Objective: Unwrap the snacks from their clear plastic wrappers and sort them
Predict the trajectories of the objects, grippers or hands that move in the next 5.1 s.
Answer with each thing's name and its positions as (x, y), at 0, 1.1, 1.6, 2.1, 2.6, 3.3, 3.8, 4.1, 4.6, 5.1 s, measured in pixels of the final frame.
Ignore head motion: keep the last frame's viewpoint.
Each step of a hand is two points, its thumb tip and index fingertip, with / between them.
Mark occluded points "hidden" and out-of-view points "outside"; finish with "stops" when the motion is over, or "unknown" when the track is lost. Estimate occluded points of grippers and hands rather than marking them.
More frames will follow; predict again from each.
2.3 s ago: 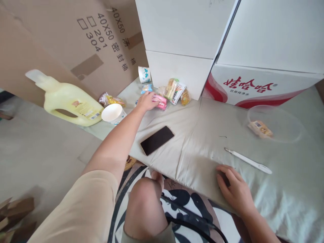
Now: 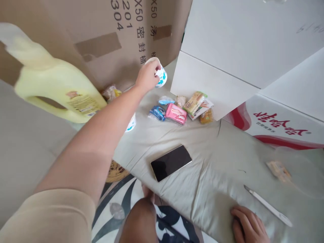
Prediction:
white paper cup with blue pattern: (158, 74) (123, 113) stops
left hand: (158, 78)/(161, 71) (189, 141)/(194, 134) (207, 134)/(208, 128) (188, 153)/(188, 141) (160, 127)/(163, 124) (151, 125)/(155, 123) (145, 121)/(150, 120) (143, 119)/(147, 119) (145, 121)/(152, 116) (142, 122)/(144, 121)
right hand: (235, 221)/(232, 214) (239, 225)/(234, 217) (240, 223)/(235, 218) (230, 193)/(224, 188) (164, 107)/(165, 98) (169, 113)/(169, 111) (155, 88)/(156, 83) (153, 98)/(153, 93) (157, 89)/(159, 84) (160, 113)/(157, 110)

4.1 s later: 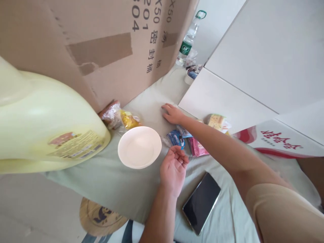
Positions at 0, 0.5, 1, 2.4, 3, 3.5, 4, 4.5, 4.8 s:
white rectangular container: (190, 78) (190, 78) (190, 78) (165, 91) (162, 110) (192, 106) (292, 149) (258, 156) (258, 156)
bunch of assorted wrapped snacks: (194, 72) (194, 72) (194, 72) (169, 82) (166, 100) (210, 125) stops
pink snack pack: (198, 147) (198, 147) (198, 147) (198, 147) (198, 147) (198, 147) (198, 147) (198, 147) (210, 145)
clear plastic wrapper: (198, 147) (198, 147) (198, 147) (198, 147) (198, 147) (198, 147) (198, 147) (198, 147) (210, 145)
white-handled knife: (282, 214) (282, 214) (282, 214) (282, 214) (282, 214) (282, 214) (282, 214) (282, 214) (280, 208)
left hand: (175, 152)/(177, 149) (173, 152)/(181, 144) (173, 155)/(177, 154) (175, 156)/(179, 156) (181, 161)/(186, 162) (192, 165)/(199, 170) (234, 181)/(239, 183) (288, 191)/(282, 189) (250, 169)/(248, 167)
right hand: (164, 114)/(161, 106) (171, 104)/(169, 98) (178, 134)/(172, 128) (167, 103)/(166, 95) (168, 119)/(169, 121) (224, 105)/(235, 113) outside (317, 213)/(310, 202) (299, 222)/(290, 207)

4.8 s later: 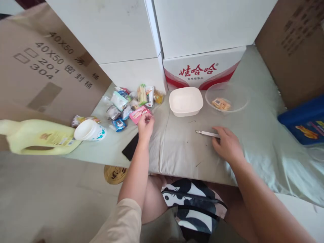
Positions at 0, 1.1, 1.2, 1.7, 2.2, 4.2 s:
pink snack pack: (140, 114) (128, 117) (127, 119) (132, 121) (194, 145) (185, 122)
clear plastic wrapper: (140, 114) (128, 117) (127, 119) (132, 121) (194, 145) (185, 122)
left hand: (152, 117)/(151, 117) (122, 113)/(122, 114) (121, 113)/(122, 115) (134, 128)/(125, 115) (193, 147)/(185, 123) (188, 132)/(186, 128)
right hand: (213, 137)/(210, 129) (214, 137)/(210, 132) (213, 137)/(209, 132) (212, 137)/(208, 132) (206, 139)/(209, 140) unknown

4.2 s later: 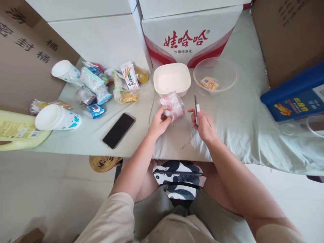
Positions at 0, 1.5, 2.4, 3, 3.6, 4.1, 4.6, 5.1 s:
pink snack pack: (172, 106) (170, 121) (170, 124) (172, 121) (192, 116) (216, 65) (166, 74) (158, 84)
clear plastic wrapper: (172, 106) (168, 121) (168, 130) (159, 128) (164, 127) (172, 133) (171, 134) (167, 136)
left hand: (174, 116)/(172, 112) (149, 117)/(147, 111) (157, 126)/(153, 121) (154, 131)/(151, 123) (142, 124)/(136, 118) (145, 123)/(140, 115) (145, 124)/(142, 116) (143, 124)/(139, 116)

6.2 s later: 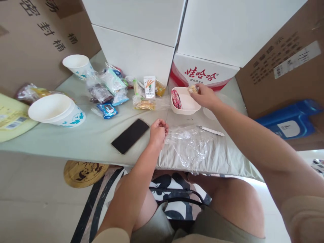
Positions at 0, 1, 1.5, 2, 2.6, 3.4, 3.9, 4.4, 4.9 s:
white paper cup with blue pattern: (55, 109) (55, 109) (56, 114) (41, 94) (235, 124) (242, 130) stops
clear plastic wrapper: (188, 144) (181, 147) (160, 160) (163, 153) (179, 142) (182, 149) (174, 162) (168, 150) (180, 140)
small orange snack packet: (193, 89) (184, 103) stops
clear plastic bowl: (219, 108) (219, 108) (219, 108) (219, 108) (219, 108) (209, 87) (82, 135) (81, 132) (81, 132)
left hand: (165, 133)/(163, 125) (160, 132)/(159, 125) (148, 116)/(147, 111) (153, 119)/(151, 117) (161, 131)/(156, 124) (166, 134)/(165, 129) (164, 132)/(160, 133) (160, 132)/(155, 129) (158, 135)/(156, 127)
right hand: (190, 94)/(193, 87) (184, 93)/(183, 92) (70, 119)/(61, 117) (45, 104)/(44, 104) (239, 136)/(234, 135) (200, 104)/(200, 104) (98, 148)/(95, 152) (150, 144)/(142, 141) (196, 155)/(194, 143)

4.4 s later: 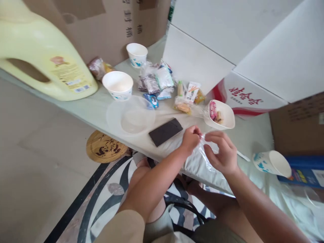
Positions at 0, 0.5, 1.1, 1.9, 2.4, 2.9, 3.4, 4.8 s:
clear plastic wrapper: (207, 155) (214, 150) (220, 154) (219, 157) (228, 154) (227, 158) (237, 156) (215, 167)
left hand: (201, 137)/(199, 132) (198, 138)/(198, 130) (208, 139)/(204, 144) (208, 183)/(209, 165) (208, 157)/(206, 159) (209, 155)/(203, 153) (218, 154)/(212, 141) (203, 147)/(206, 135)
right hand: (206, 146)/(202, 140) (224, 170)/(225, 157) (239, 168)/(231, 159) (226, 178)/(220, 179) (244, 173)/(240, 167) (244, 172)/(236, 168) (254, 169)/(247, 170) (233, 186)/(229, 166)

